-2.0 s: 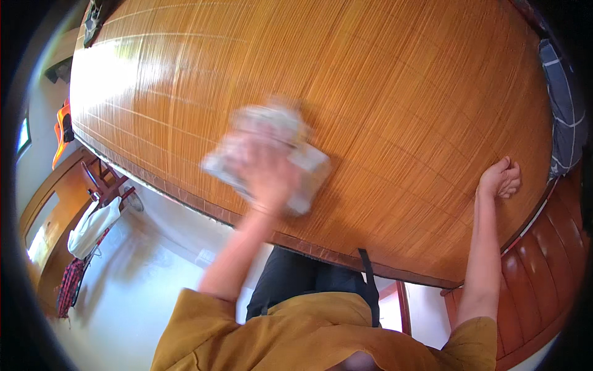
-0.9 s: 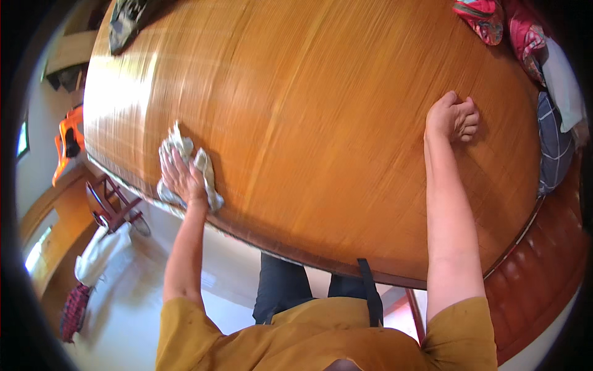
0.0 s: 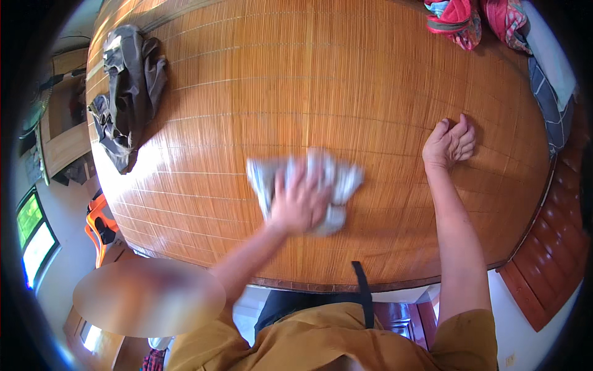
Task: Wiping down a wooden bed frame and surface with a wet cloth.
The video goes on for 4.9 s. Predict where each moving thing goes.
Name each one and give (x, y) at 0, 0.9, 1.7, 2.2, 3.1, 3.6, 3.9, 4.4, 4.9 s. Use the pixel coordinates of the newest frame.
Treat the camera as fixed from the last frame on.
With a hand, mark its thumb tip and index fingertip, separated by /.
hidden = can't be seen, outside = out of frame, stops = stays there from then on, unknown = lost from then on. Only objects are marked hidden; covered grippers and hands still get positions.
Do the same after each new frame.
grey-white wiping cloth: (306, 190) (231, 173) (206, 146) (221, 141) (199, 202) (170, 85) (202, 252) (142, 69) (177, 244)
brown garment: (128, 93) (128, 93) (128, 93) (166, 0) hidden hidden hidden hidden hidden
left hand: (318, 203)/(326, 180) (242, 178)/(240, 155) (222, 134)/(218, 108) (222, 135)/(219, 110) (213, 203)/(212, 179) (192, 88)/(192, 64) (216, 258)/(213, 249) (144, 33)/(145, 19) (193, 250)/(186, 237)
right hand: (442, 121)/(462, 117) (442, 120)/(461, 116) (224, 98)/(198, 67) unknown

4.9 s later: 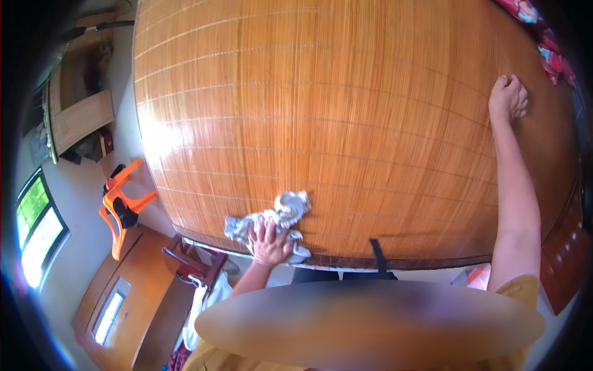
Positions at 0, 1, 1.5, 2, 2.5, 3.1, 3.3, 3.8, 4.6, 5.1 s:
grey-white wiping cloth: (271, 227) (257, 138) (197, 66) (196, 123) (172, 94) (170, 145) (218, 226) (417, 244) (438, 261) (466, 315)
left hand: (292, 235)/(289, 218) (272, 175)/(281, 148) (200, 24)/(202, 3) (211, 133)/(205, 109) (170, 65)/(166, 47) (172, 152)/(162, 136) (228, 241)/(220, 227) (425, 259)/(437, 258) (450, 257)/(459, 249) (469, 315)/(463, 307)
right hand: (502, 75)/(514, 75) (379, 23)/(406, 15) (382, 21)/(407, 12) (394, 19)/(423, 11) (391, 25)/(417, 17) (383, 13)/(405, 11) (375, 54)/(388, 44) (385, 303)/(390, 301) (398, 292)/(399, 287) (459, 329)/(460, 314)

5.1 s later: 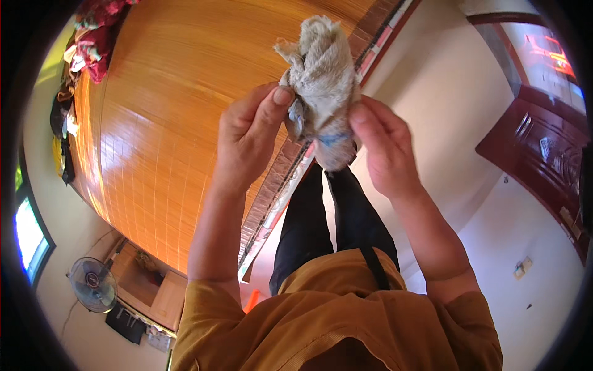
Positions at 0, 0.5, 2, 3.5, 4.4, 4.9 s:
grey-white wiping cloth: (321, 88) (223, 147) (209, 105) (213, 282) (219, 193) outside
left hand: (283, 94)/(299, 98) (145, 151)/(171, 151) (261, 100)/(228, 87) (217, 276)/(209, 278) (241, 181)/(225, 175) outside
right hand: (361, 110)/(334, 99) (311, 95)/(264, 120) (284, 82)/(281, 67) (184, 79)/(180, 61) (484, 125)/(484, 120) outside

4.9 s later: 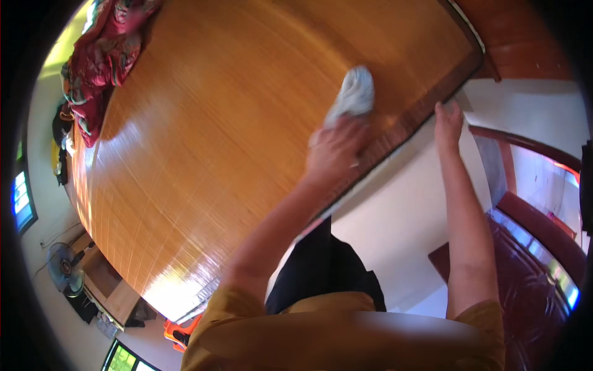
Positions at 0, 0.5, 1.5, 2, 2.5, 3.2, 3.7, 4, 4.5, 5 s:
grey-white wiping cloth: (352, 97) (200, 70) (414, 62) outside (463, 63) (237, 211) (208, 257) (181, 287) (172, 300) (244, 331)
left hand: (349, 152)/(361, 129) (238, 81)/(234, 71) (396, 91)/(401, 86) outside (462, 94)/(467, 81) (281, 208)/(265, 196) (231, 264)/(220, 256) (196, 284)/(189, 280) (184, 300)/(180, 297) (240, 331)/(240, 325)
right hand: (438, 103)/(452, 103) (444, 67)/(463, 85) (435, 70)/(454, 89) (463, 93)/(455, 96) (461, 137)/(457, 139) (404, 140)/(399, 140) (399, 133)/(397, 132) (360, 211)/(359, 205) (295, 264)/(296, 262) (207, 279)/(209, 278)

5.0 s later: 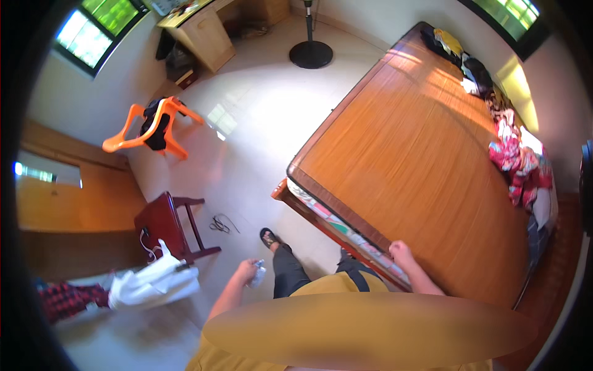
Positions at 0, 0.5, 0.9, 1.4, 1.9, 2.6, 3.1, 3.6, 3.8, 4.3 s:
grey-white wiping cloth: (257, 274) (283, 166) (311, 150) (364, 72) (353, 96) (283, 88) (302, 64) (315, 100) (315, 97) (300, 76)
left hand: (256, 269)/(260, 264) (279, 178)/(286, 169) (316, 166)/(320, 154) (369, 75)/(371, 67) (341, 113)/(354, 108) (291, 82)/(295, 86) (289, 44)/(291, 49) (248, 5)/(248, 7) (286, 10)/(281, 3) (297, 3)/outside
right hand: (390, 248)/(390, 249) (336, 205)/(364, 204) (330, 214)/(359, 212) (316, 209)/(356, 221) (318, 204)/(357, 220) (281, 114)/(294, 124) (301, 63)/(307, 69) (313, 94)/(321, 100) (308, 93)/(322, 101) (292, 73)/(305, 80)

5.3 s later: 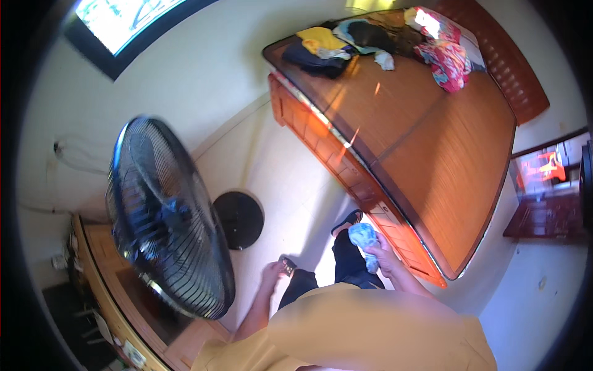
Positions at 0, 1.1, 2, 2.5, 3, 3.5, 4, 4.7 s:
grey-white wiping cloth: (365, 241) (344, 115) (412, 116) (362, 88) (330, 84) (334, 86) (342, 91) (344, 95)
black and teal clothes stack: (367, 39) (367, 39) (367, 39) (367, 39) (367, 39) (339, 29) (341, 23) (341, 23)
yellow and navy clothes stack: (319, 49) (319, 49) (319, 49) (319, 49) (319, 49) (319, 49) (300, 44) (309, 14)
left hand: (270, 266)/(272, 266) (360, 131)/(356, 117) (416, 117)/(418, 113) (359, 93)/(367, 89) (326, 93)/(333, 84) (330, 94)/(336, 86) (335, 99)/(337, 95) (336, 105)/(340, 98)
right hand: (358, 249)/(360, 232) (423, 141)/(430, 150) (426, 142)/(435, 153) (427, 145)/(435, 155) (368, 58)/(378, 68) (355, 40)/(361, 44) (316, 55)/(324, 71) (311, 33)/(312, 34)

